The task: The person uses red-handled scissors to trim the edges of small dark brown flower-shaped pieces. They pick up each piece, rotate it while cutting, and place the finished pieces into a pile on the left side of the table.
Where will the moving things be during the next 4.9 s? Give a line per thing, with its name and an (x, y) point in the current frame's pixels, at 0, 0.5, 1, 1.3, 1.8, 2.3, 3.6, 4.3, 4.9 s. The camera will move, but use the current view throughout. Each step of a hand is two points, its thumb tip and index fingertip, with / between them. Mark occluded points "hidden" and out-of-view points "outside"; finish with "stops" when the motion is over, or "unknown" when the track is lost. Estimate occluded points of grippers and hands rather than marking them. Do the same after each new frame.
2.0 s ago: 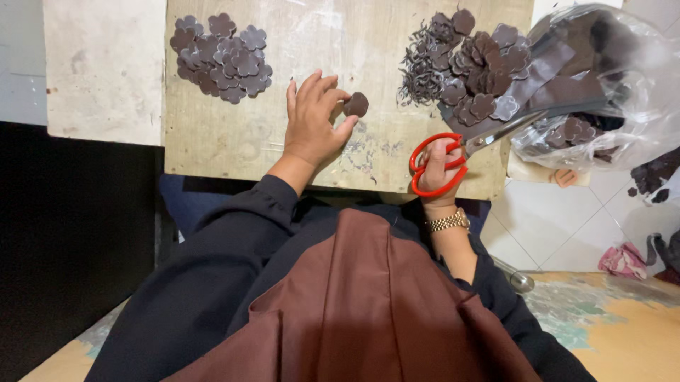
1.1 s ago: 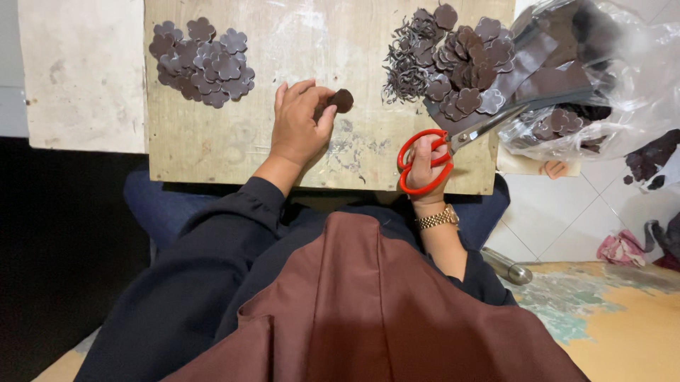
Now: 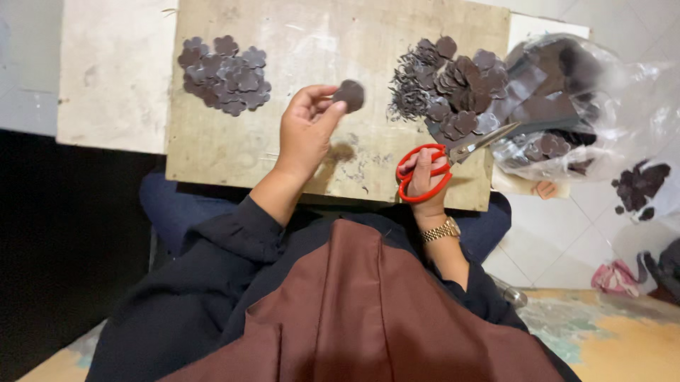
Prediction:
red-handled scissors: (457, 155) (440, 139) (442, 130) (481, 114) (434, 135) (405, 148) (452, 146) (447, 137) (423, 161)
dark brown flower-shaped piece: (350, 95) (386, 105) (383, 118) (378, 131) (348, 161) (353, 155) (384, 160) (372, 164) (358, 111)
left hand: (344, 100)/(339, 84) (365, 124)/(363, 93) (365, 130)/(360, 99) (367, 149)/(361, 110) (351, 168)/(339, 141) (356, 156)/(353, 142) (346, 161)/(343, 142) (337, 144)/(298, 160) (351, 112)/(345, 108)
right hand: (425, 146)/(411, 162) (407, 165)/(412, 161) (418, 163)/(415, 149) (412, 138)/(433, 128) (403, 150)/(413, 149) (385, 166)/(390, 160) (399, 165)/(423, 157) (391, 168)/(413, 159) (387, 183)/(406, 170)

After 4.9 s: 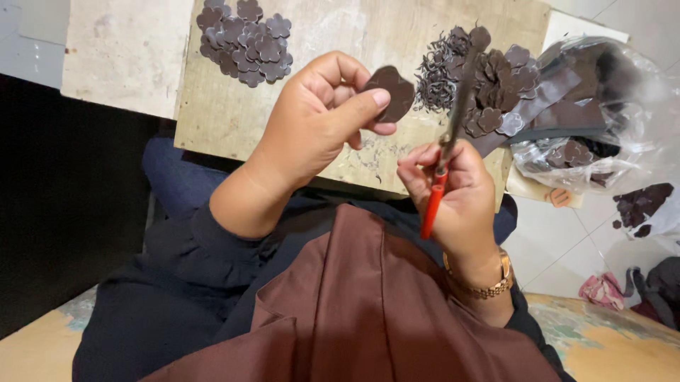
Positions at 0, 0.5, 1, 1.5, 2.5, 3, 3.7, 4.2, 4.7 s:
red-handled scissors: (445, 155) (427, 149) (407, 151) (403, 154) (393, 158) (393, 160) (391, 160) (390, 162) (386, 165)
dark brown flower-shaped piece: (388, 94) (385, 87) (393, 97) (389, 97) (379, 101) (380, 100) (374, 107) stops
left hand: (380, 96)/(373, 90) (376, 95)/(365, 84) (387, 106)/(373, 98) (384, 106)/(364, 102) (373, 108)/(357, 105) (378, 114)/(366, 92) (374, 118)/(361, 93) (369, 113)/(359, 85) (367, 115)/(350, 81)
right hand: (404, 174)/(426, 162) (419, 195)/(394, 154) (418, 201)/(379, 152) (415, 202)/(368, 163) (396, 166)/(377, 185) (406, 185)/(376, 189) (404, 194)/(368, 183) (406, 192)/(375, 193) (401, 193)/(374, 200)

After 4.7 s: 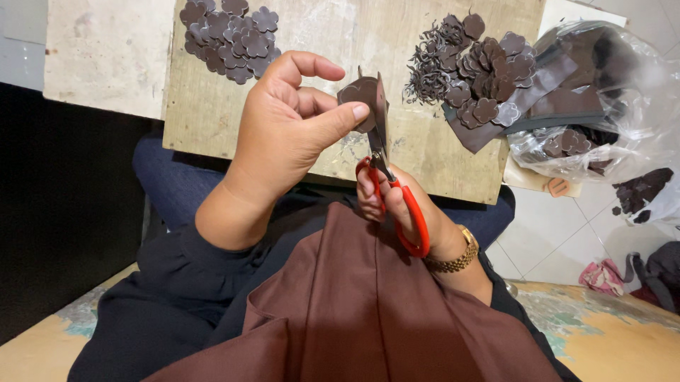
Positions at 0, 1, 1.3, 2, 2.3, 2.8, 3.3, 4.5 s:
dark brown flower-shaped piece: (361, 104) (360, 115) (361, 119) (367, 122) (366, 125) (372, 129) (376, 125) (356, 119)
left hand: (358, 110)/(339, 75) (359, 120)/(346, 97) (361, 119)/(352, 108) (364, 124)/(362, 114) (363, 128)/(362, 122) (369, 125)/(364, 128) (372, 123)/(363, 126) (354, 112)/(346, 115)
right hand: (395, 189)/(369, 196) (390, 195)/(349, 189) (400, 198)/(350, 183) (409, 203)/(352, 162) (397, 192)/(352, 182) (403, 195)/(357, 188) (398, 178)/(368, 182) (389, 181)/(369, 190)

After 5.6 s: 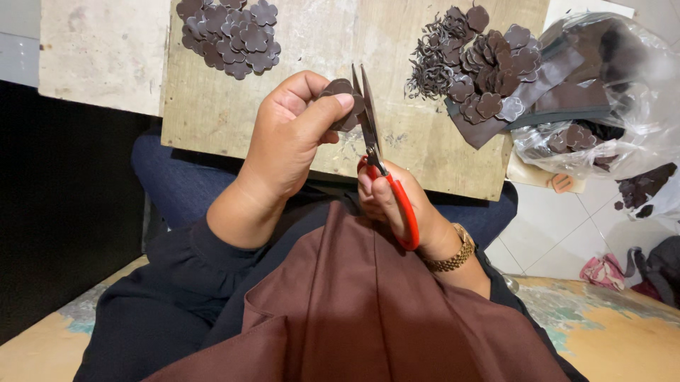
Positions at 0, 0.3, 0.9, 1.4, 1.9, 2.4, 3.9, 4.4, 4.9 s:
dark brown flower-shaped piece: (341, 105) (338, 98) (345, 101) (354, 94) (350, 92) (347, 101) (351, 108) (349, 107) (356, 110)
left hand: (344, 97)/(340, 100) (342, 89)/(337, 95) (349, 93)/(352, 102) (355, 103)/(360, 103) (353, 98)/(356, 103) (353, 108)/(357, 111) (354, 115)/(357, 115) (353, 113)/(356, 113) (359, 117)/(358, 119)

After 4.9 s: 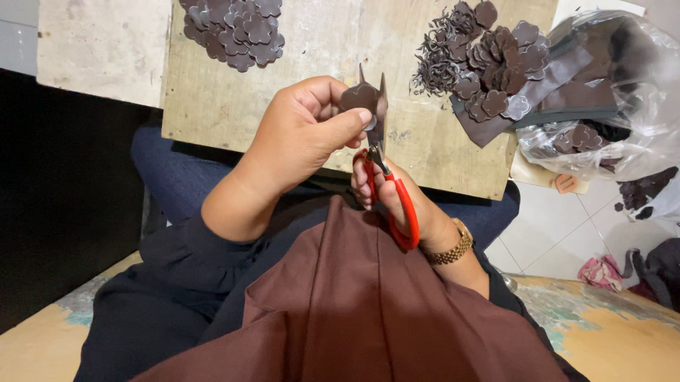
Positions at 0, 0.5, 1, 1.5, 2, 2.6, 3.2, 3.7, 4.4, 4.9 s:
dark brown flower-shaped piece: (360, 105) (364, 106) (365, 111) (363, 108) (371, 117) (376, 111) (371, 109) (365, 110) (349, 108) (345, 103)
left hand: (364, 113)/(362, 114) (364, 113)/(363, 114) (366, 114)/(366, 111) (364, 112)/(364, 107) (370, 116)/(370, 113) (373, 112)/(371, 116) (369, 107)/(361, 115) (360, 106)/(356, 110) (345, 100)/(344, 104) (348, 95)/(352, 104)
right hand: (388, 183)/(359, 182) (393, 188)/(359, 183) (390, 191)/(353, 179) (392, 178)/(352, 167) (394, 177)/(362, 182) (391, 168)/(369, 175) (390, 167)/(370, 176) (387, 172)/(367, 181) (377, 177)/(364, 187) (377, 175)/(362, 190)

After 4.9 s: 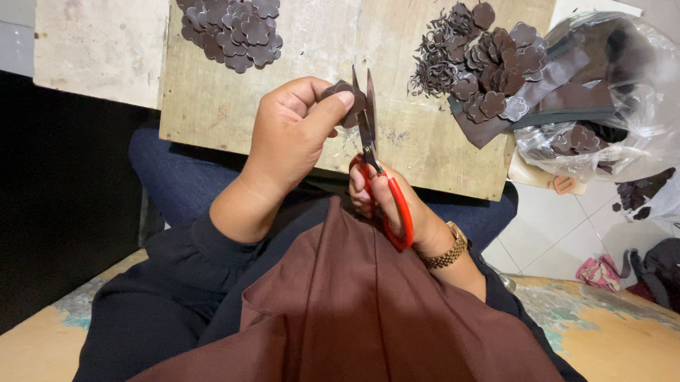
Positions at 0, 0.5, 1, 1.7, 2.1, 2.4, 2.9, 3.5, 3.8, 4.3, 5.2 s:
left hand: (346, 96)/(350, 105) (350, 97)/(352, 109) (344, 94)/(344, 106) (357, 107)/(363, 107) (352, 106)/(359, 107) (349, 105)/(354, 107) (353, 110)/(357, 113) (348, 107)/(349, 117) (347, 107)/(347, 119) (351, 116)/(349, 127) (354, 111)/(353, 105)

